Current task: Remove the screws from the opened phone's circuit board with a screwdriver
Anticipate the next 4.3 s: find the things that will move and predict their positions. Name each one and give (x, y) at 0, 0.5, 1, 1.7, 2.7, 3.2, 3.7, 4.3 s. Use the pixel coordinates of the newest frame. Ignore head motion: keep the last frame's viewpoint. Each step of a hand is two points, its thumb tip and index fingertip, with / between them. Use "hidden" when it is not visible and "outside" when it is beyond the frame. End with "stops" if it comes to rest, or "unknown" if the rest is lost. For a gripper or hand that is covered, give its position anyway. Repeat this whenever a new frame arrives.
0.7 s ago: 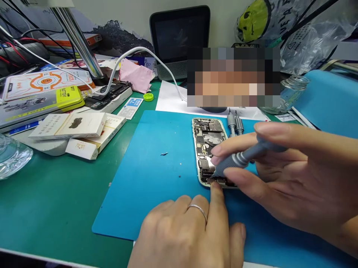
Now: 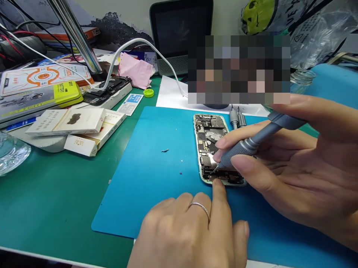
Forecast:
light gray precision screwdriver: (253, 142) (257, 141) (259, 139) (267, 140) (252, 131) (253, 130) (262, 126) (343, 138)
left hand: (235, 206)/(220, 179) (233, 210)/(219, 181) (226, 204)/(218, 178) (228, 203)/(215, 174) (205, 190)/(214, 183) unknown

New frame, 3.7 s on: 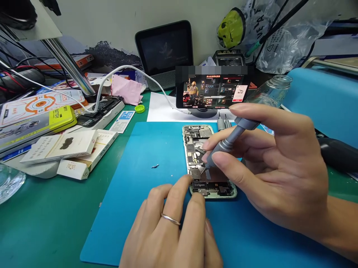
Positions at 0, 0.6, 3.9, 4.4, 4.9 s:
light gray precision screwdriver: (228, 142) (310, 145) hidden hidden hidden
dark gray precision screwdriver: (228, 124) (228, 124) (244, 157) (241, 153) (255, 159)
left hand: (188, 204)/(199, 193) (201, 213)/(205, 185) unknown
right hand: (211, 157)/(226, 114) (303, 148)/(268, 135) (234, 147)/(239, 153) (233, 144)/(239, 151) (239, 154)/(249, 155)

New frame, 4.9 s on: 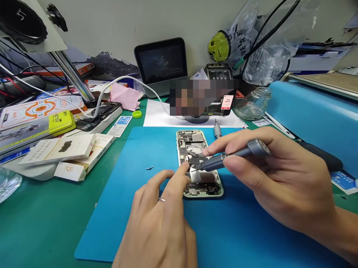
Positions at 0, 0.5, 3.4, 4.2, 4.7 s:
dark gray precision screwdriver: (229, 157) (204, 163) (193, 160) (195, 154) (199, 149)
left hand: (170, 203)/(186, 171) (171, 213)/(189, 171) (166, 204)/(177, 157) (171, 209)/(180, 159) (171, 207)/(183, 162)
right hand: (221, 154)/(227, 155) (198, 164)/(196, 141) (196, 166)/(183, 137) (189, 165)/(181, 127) (192, 162)/(195, 120)

